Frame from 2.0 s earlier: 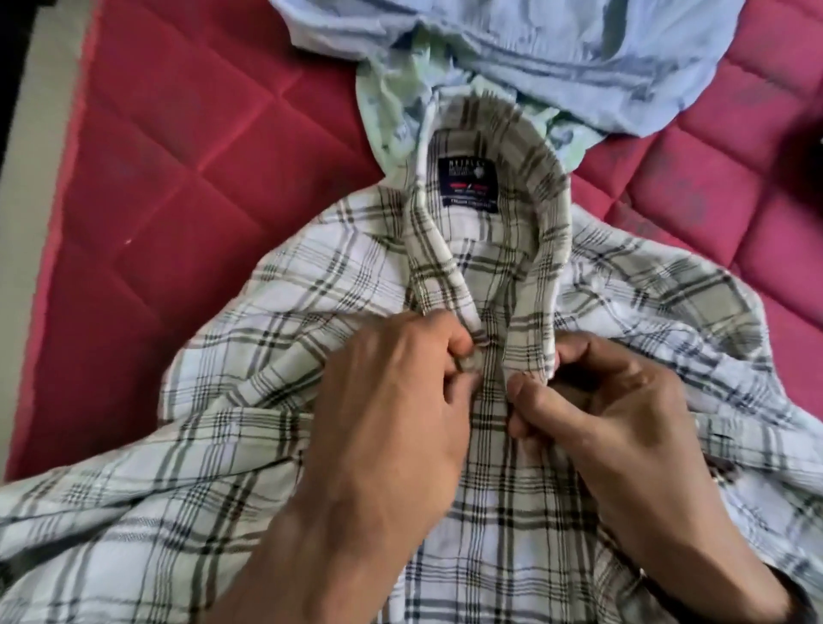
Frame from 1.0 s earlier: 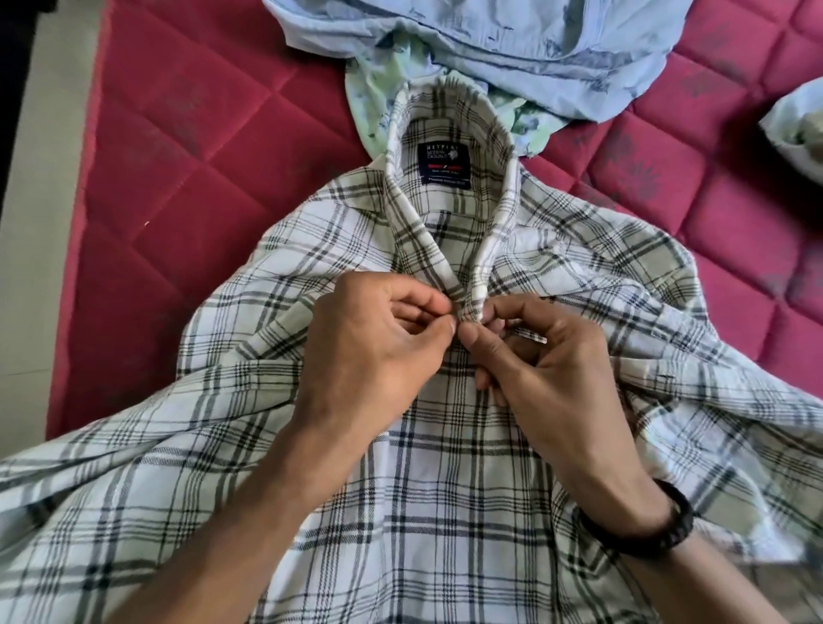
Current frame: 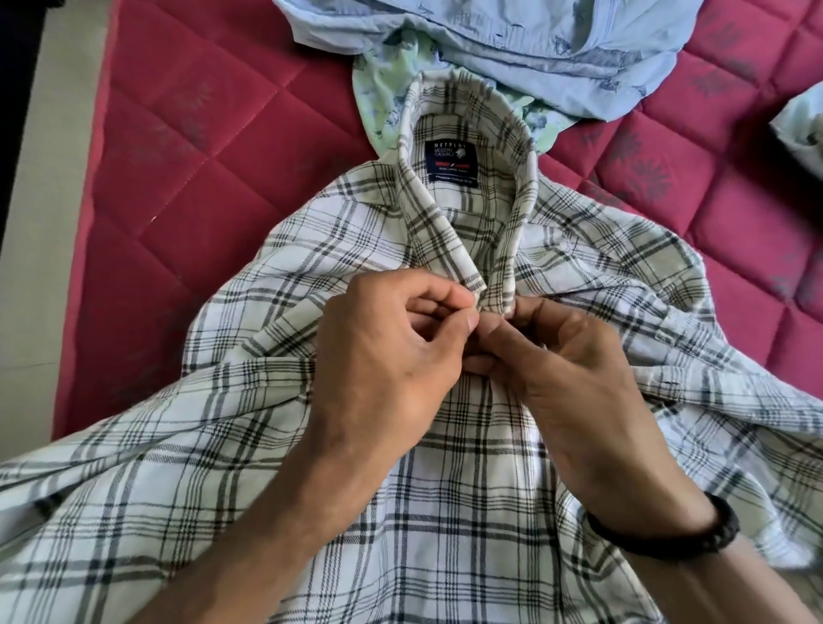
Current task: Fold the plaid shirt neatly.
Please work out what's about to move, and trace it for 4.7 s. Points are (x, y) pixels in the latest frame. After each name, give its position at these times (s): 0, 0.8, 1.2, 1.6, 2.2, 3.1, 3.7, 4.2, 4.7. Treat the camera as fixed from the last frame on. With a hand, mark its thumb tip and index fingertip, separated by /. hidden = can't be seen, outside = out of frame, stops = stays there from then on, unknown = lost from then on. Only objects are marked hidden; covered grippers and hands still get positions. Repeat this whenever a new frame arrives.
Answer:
white and black plaid shirt: (457, 476) (453, 480) (453, 482) (455, 484) (454, 484) (451, 491) (405, 513) hidden hidden
left hand: (476, 315)/(470, 299) (449, 312)/(451, 296) (442, 312)/(444, 294) (461, 310)/(458, 298) (454, 306)/(445, 289) (438, 284)/(433, 243) outside unknown
right hand: (488, 320)/(482, 328) (484, 334)/(471, 320) (476, 335)/(471, 324) (473, 335)/(475, 324) (469, 335)/(474, 324) (499, 302)/(497, 301) (751, 152)/(779, 146) unknown

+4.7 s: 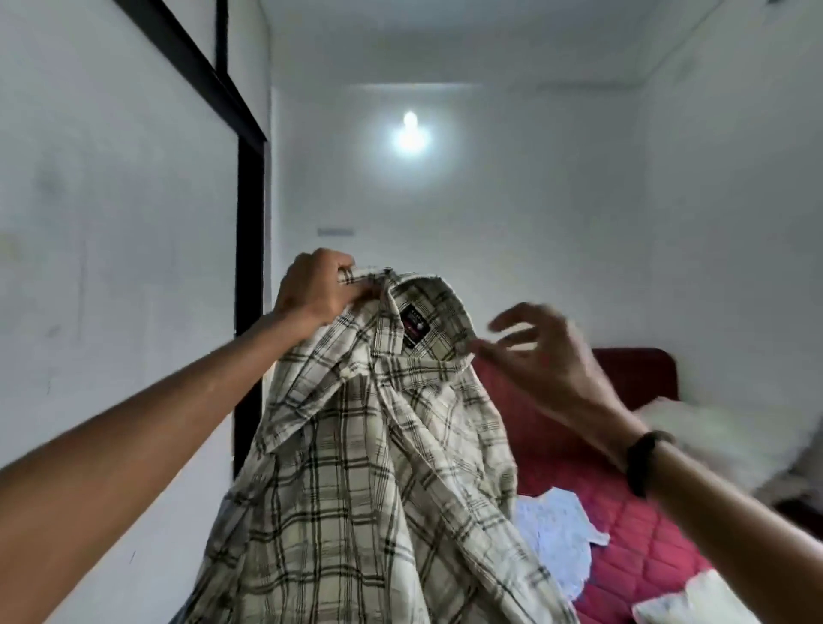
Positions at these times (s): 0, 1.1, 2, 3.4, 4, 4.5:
white and black plaid shirt: (373, 489) (456, 369) (433, 456) outside outside outside
left hand: (387, 284)/(355, 288) (377, 228)/(353, 227) (388, 360)/(358, 378) outside outside outside
right hand: (470, 341)/(491, 338) (528, 235)/(528, 232) (538, 345)/(544, 343) outside outside outside

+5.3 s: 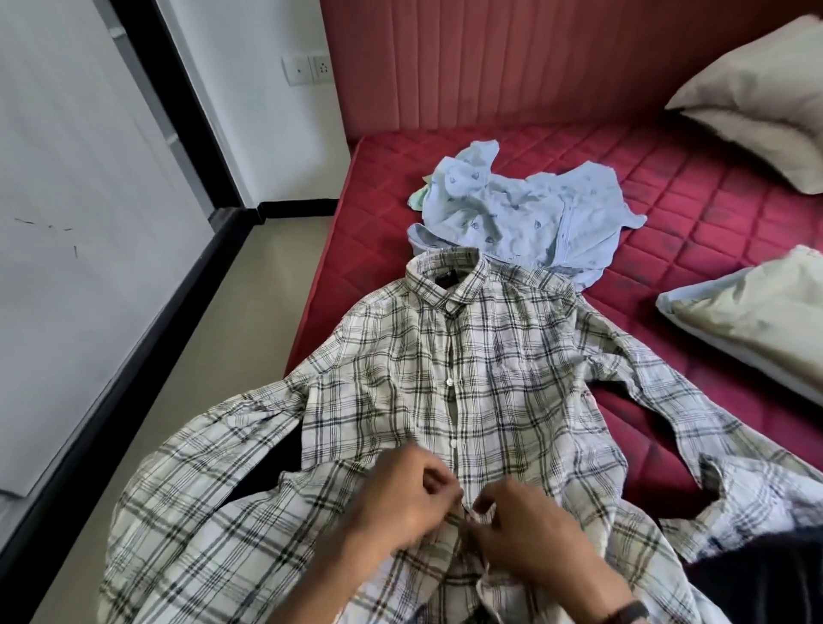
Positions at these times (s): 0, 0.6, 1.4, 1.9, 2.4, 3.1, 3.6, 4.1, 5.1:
white and black plaid shirt: (454, 431) (451, 399) (453, 373) (454, 374) (454, 376) (453, 377) (453, 377) (453, 376) (451, 403)
left hand: (458, 490)/(459, 481) (443, 328)/(447, 323) (449, 329)/(449, 326) (453, 336)/(452, 329) (449, 331)/(448, 326) (451, 326)/(447, 326) (447, 327)/(441, 316) (454, 327)/(449, 316) (448, 383)/(447, 378)
right hand: (453, 519)/(472, 503) (443, 341)/(455, 340) (462, 329)/(467, 332) (457, 332)/(459, 331) (462, 327)/(457, 333) (454, 333)/(456, 332) (455, 335)/(455, 327) (461, 332)/(458, 330) (445, 401)/(456, 379)

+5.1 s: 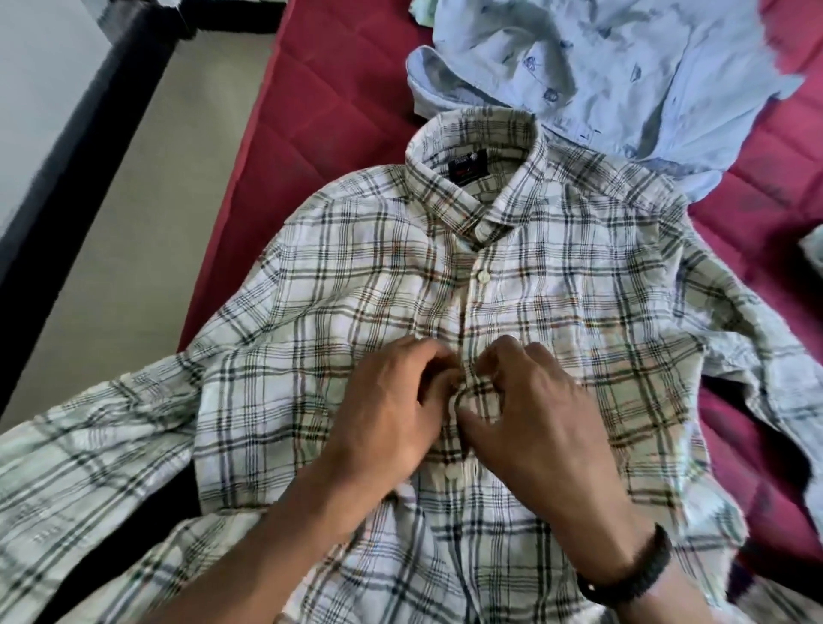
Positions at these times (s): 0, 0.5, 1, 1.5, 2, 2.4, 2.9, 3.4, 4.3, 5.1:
white and black plaid shirt: (463, 405) (471, 403) (469, 402) (468, 404) (466, 400) (465, 402) (460, 405) (461, 404) (457, 439) (471, 462)
left hand: (460, 368)/(460, 358) (476, 379)/(462, 369) (471, 379)/(462, 369) (464, 375)/(455, 361) (462, 372)/(454, 356) (451, 364)/(453, 351) (455, 355)/(448, 351) (451, 350)/(435, 344) (455, 478)/(465, 448) (455, 480)/(460, 473)
right hand: (453, 402)/(476, 366) (490, 358)/(498, 377) (483, 367)/(491, 376) (473, 370)/(474, 369) (480, 369)/(473, 366) (471, 373)/(474, 370) (456, 379)/(471, 377) (469, 367)/(465, 361) (459, 511)/(481, 492) (505, 491)/(497, 498)

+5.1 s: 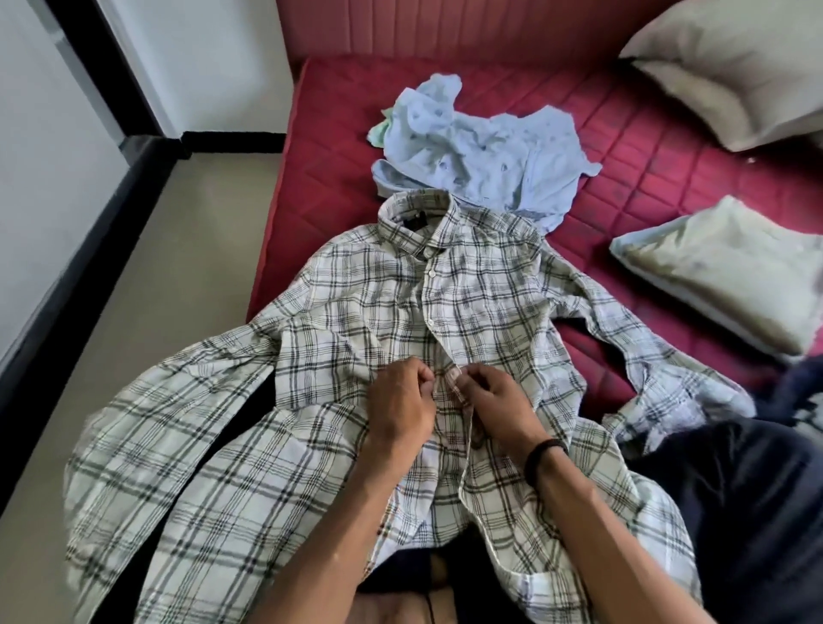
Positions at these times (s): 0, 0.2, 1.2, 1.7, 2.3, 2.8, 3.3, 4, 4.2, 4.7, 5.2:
left hand: (430, 383)/(432, 377) (427, 372)/(425, 369) (432, 381)/(428, 370) (431, 370)/(425, 373) (428, 369)/(423, 370) (430, 366)/(419, 360) (432, 366)/(424, 361) (427, 394)/(426, 391) (442, 443)/(447, 426) (435, 438)/(432, 410) (438, 443)/(439, 426)
right hand: (457, 374)/(454, 384) (454, 372)/(452, 381) (445, 380)/(438, 376) (434, 380)/(437, 380) (431, 385)/(439, 383) (441, 372)/(446, 374) (446, 370)/(445, 372) (426, 446)/(456, 424) (456, 442)/(463, 447) (467, 438)/(473, 440) (469, 433)/(477, 434)

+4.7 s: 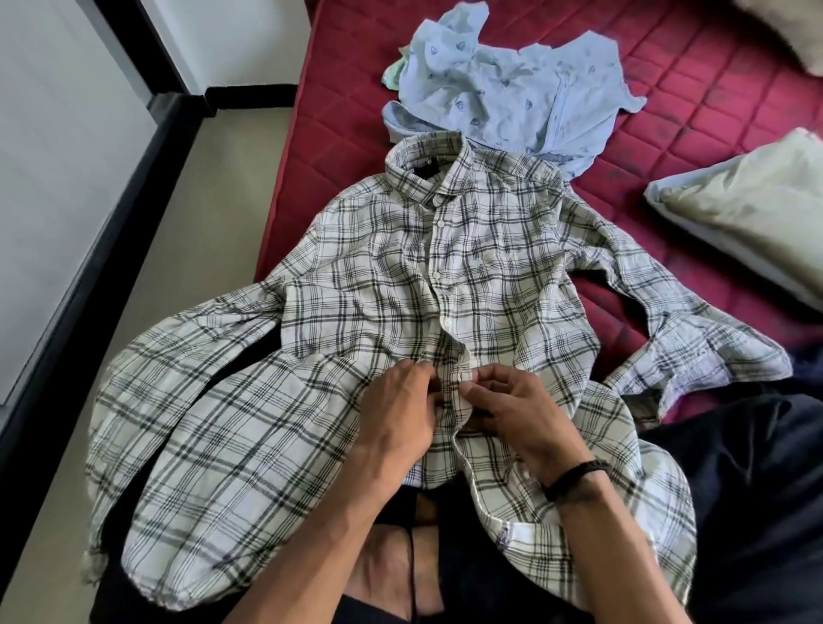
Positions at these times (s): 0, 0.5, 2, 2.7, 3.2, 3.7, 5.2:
white and black plaid shirt: (444, 322) (444, 323) (441, 323) (440, 320) (445, 307) (441, 304) (436, 325)
left hand: (432, 388)/(431, 361) (434, 392)/(436, 376) (452, 370)/(443, 369) (435, 359)/(434, 342) (449, 268)/(453, 255) (436, 304)/(434, 301) (431, 492)/(427, 489)
right hand: (459, 388)/(465, 390) (463, 383)/(471, 384) (442, 382)/(454, 390) (441, 369)/(446, 372) (469, 278)/(470, 285) (414, 420)/(456, 388) (456, 450)/(467, 434)

